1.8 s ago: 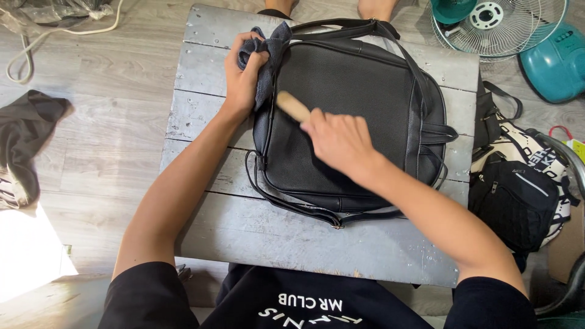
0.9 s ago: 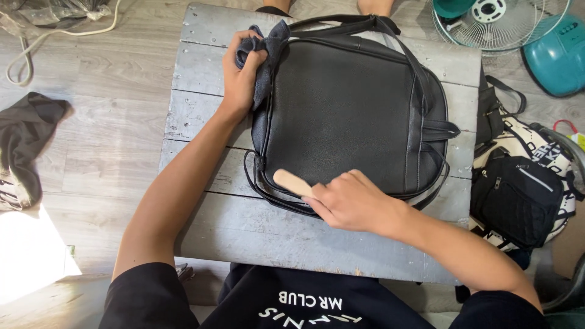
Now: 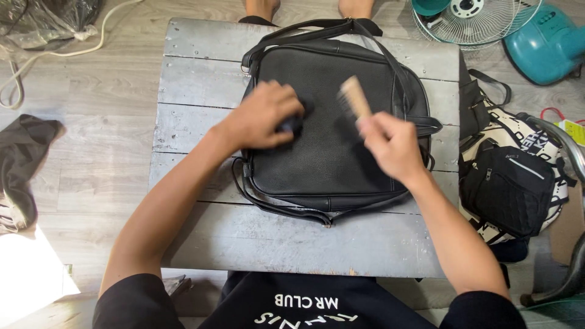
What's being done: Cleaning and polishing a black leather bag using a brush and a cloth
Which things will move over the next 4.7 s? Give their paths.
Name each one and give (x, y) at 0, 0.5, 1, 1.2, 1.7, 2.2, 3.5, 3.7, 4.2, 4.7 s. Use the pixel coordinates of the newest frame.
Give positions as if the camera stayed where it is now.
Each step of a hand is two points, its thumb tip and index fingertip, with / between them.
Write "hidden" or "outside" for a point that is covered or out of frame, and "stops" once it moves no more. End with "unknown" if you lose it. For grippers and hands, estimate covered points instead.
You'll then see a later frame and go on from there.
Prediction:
wooden-handled brush: (357, 101) (364, 95) (356, 104) (312, 150) (341, 111) (376, 82) (289, 88) (265, 125) (291, 69) (269, 141)
dark blue-grey cloth: (291, 122) (335, 153) (290, 59) (290, 63) (289, 66) (325, 158) (244, 57) stops
left hand: (293, 135)/(296, 114) (338, 169)/(345, 141) (286, 82)/(291, 58) (286, 86)/(292, 60) (288, 86)/(291, 64) (334, 167)/(349, 146) (240, 55)/(241, 45) stops
right hand: (361, 124)/(360, 135) (371, 110)/(364, 130) (363, 118)/(373, 135) (323, 158)/(340, 158) (344, 123)/(367, 138) (392, 95)/(373, 115) (297, 98)/(314, 104) (274, 135)/(294, 136) (298, 80)/(314, 88) (278, 153)/(296, 157)

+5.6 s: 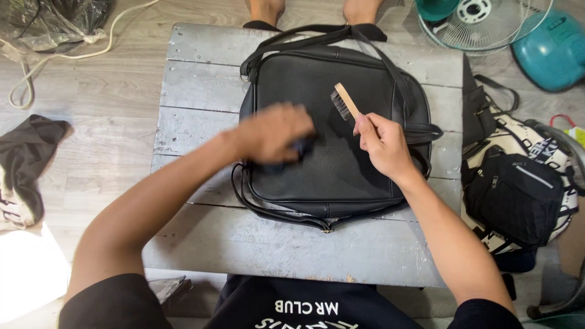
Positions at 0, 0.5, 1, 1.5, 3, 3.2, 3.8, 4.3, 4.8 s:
wooden-handled brush: (346, 104) (365, 99) (309, 142) (367, 89) (316, 147) (355, 107) (380, 87) (369, 94) (323, 101)
dark blue-grey cloth: (298, 149) (295, 139) (281, 93) (340, 139) (285, 88) (286, 90) (332, 151) (287, 104) (269, 80)
left hand: (294, 156)/(309, 130) (291, 147)/(296, 126) (281, 115)/(277, 90) (335, 140)/(342, 123) (283, 102)/(286, 81) (285, 104)/(287, 82) (333, 161)/(349, 130) (289, 116)/(290, 89) (271, 87)/(268, 66)
right hand: (360, 118)/(354, 136) (370, 114)/(384, 126) (322, 156)/(334, 156) (381, 104)/(368, 125) (328, 158)/(346, 164) (363, 118)/(379, 133) (393, 102)/(382, 122) (378, 104)/(377, 122) (331, 116)/(351, 107)

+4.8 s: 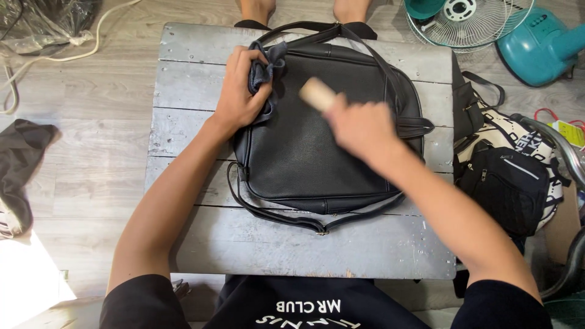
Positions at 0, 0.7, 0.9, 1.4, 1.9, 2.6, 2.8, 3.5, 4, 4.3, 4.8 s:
wooden-handled brush: (320, 97) (302, 128) (312, 114) (343, 135) (343, 134) (316, 153) (356, 98) (372, 113) (399, 97) (402, 89) (390, 97)
dark blue-grey cloth: (266, 76) (267, 75) (267, 74) (310, 140) (302, 84) (278, 119) (279, 118) (295, 137) (349, 114) (316, 96) (304, 77)
left hand: (268, 83)/(265, 62) (268, 83)/(267, 60) (269, 83)/(267, 61) (326, 138)/(333, 116) (299, 95)/(307, 62) (282, 129)/(286, 109) (280, 128)/(283, 108) (299, 146)/(307, 123) (343, 119)/(358, 91) (311, 102)/(326, 73) (300, 91)/(306, 63)
right hand: (328, 111)/(348, 102) (313, 136)/(335, 135) (318, 126)/(340, 130) (355, 150)/(346, 157) (355, 148)/(347, 155) (333, 162)/(344, 157) (360, 119)/(372, 113) (378, 139)/(371, 146) (408, 117)/(392, 132) (408, 110)/(408, 116) (398, 105)/(410, 108)

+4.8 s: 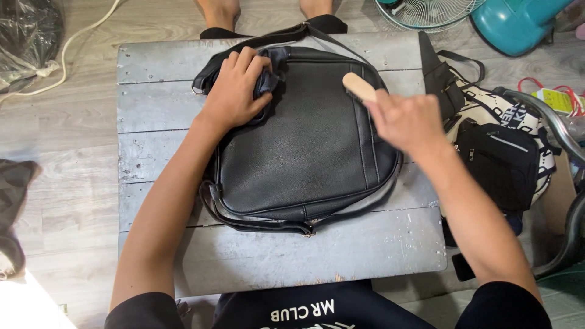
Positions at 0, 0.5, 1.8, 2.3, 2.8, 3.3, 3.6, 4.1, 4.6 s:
wooden-handled brush: (361, 89) (325, 156) (331, 100) (331, 133) (370, 123) (278, 181) (240, 155) (248, 141) (327, 155)
dark blue-grey cloth: (268, 80) (288, 106) (271, 121) (300, 118) (331, 137) (214, 98) (207, 98) (211, 100) (254, 170)
left hand: (267, 94)/(267, 65) (283, 123)/(288, 97) (270, 138)/(269, 110) (294, 132)/(296, 106) (345, 131)/(358, 99) (212, 104)/(207, 86) (207, 103)/(202, 85) (209, 106)/(206, 89) (254, 176)/(268, 153)
right hand: (369, 96)/(383, 97) (339, 162)/(341, 158) (345, 108)/(362, 92) (342, 149)/(358, 152) (380, 139)/(383, 159) (292, 182)/(313, 176) (256, 162)/(271, 156) (262, 144)/(282, 136) (339, 170)/(344, 181)

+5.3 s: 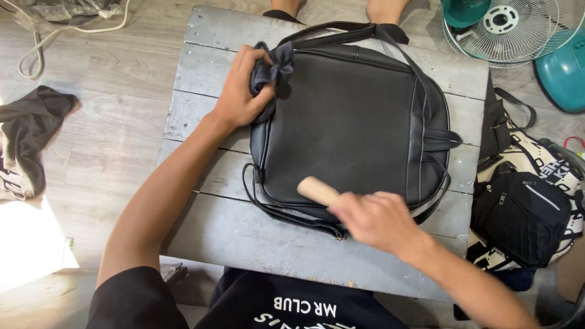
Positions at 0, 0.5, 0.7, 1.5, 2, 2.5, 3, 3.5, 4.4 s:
wooden-handled brush: (320, 192) (292, 168) (323, 104) (405, 146) (338, 189) (379, 158) (355, 178) (395, 204) (396, 174)
dark blue-grey cloth: (271, 73) (268, 78) (269, 76) (334, 154) (317, 126) (317, 130) (316, 131) (347, 153) (332, 172)
left hand: (270, 87)/(270, 62) (267, 87)/(267, 67) (268, 88)/(268, 68) (328, 163)/(341, 138) (316, 139)/(321, 116) (317, 140)/(323, 117) (316, 142)/(322, 121) (340, 160)/(356, 133) (326, 182)/(338, 165)
right hand: (335, 204)/(349, 207) (308, 171)/(328, 170) (334, 114)/(353, 123) (409, 163)/(418, 158) (351, 205)/(349, 190) (386, 163)/(384, 142) (362, 189)/(371, 178) (409, 224)/(416, 205) (404, 186)/(412, 166)

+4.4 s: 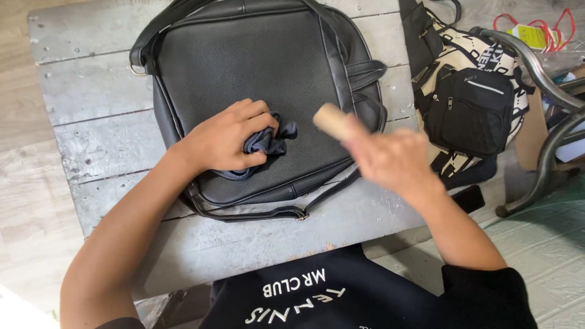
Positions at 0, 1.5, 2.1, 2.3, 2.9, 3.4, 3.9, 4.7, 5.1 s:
wooden-handled brush: (335, 123) (349, 65) (229, 192) (273, 93) (239, 143) (223, 180) (252, 120) (224, 171) (204, 158)
dark blue-grey cloth: (266, 143) (199, 82) (183, 85) (184, 85) (187, 87) (185, 84) (190, 89) (145, 80) (145, 80)
left hand: (263, 156)/(271, 132) (202, 100)/(197, 69) (190, 103)/(182, 73) (192, 103)/(181, 74) (196, 106)/(187, 75) (192, 102)/(186, 73) (194, 108)/(189, 77) (155, 98)/(143, 70) (154, 99)/(144, 70)
right hand: (347, 135)/(350, 109) (363, 77)/(366, 57) (252, 196)/(231, 182) (287, 107)/(280, 84) (251, 146)/(242, 121) (244, 183)/(221, 166) (265, 124)/(248, 97) (246, 171)/(256, 166) (221, 154)/(239, 146)

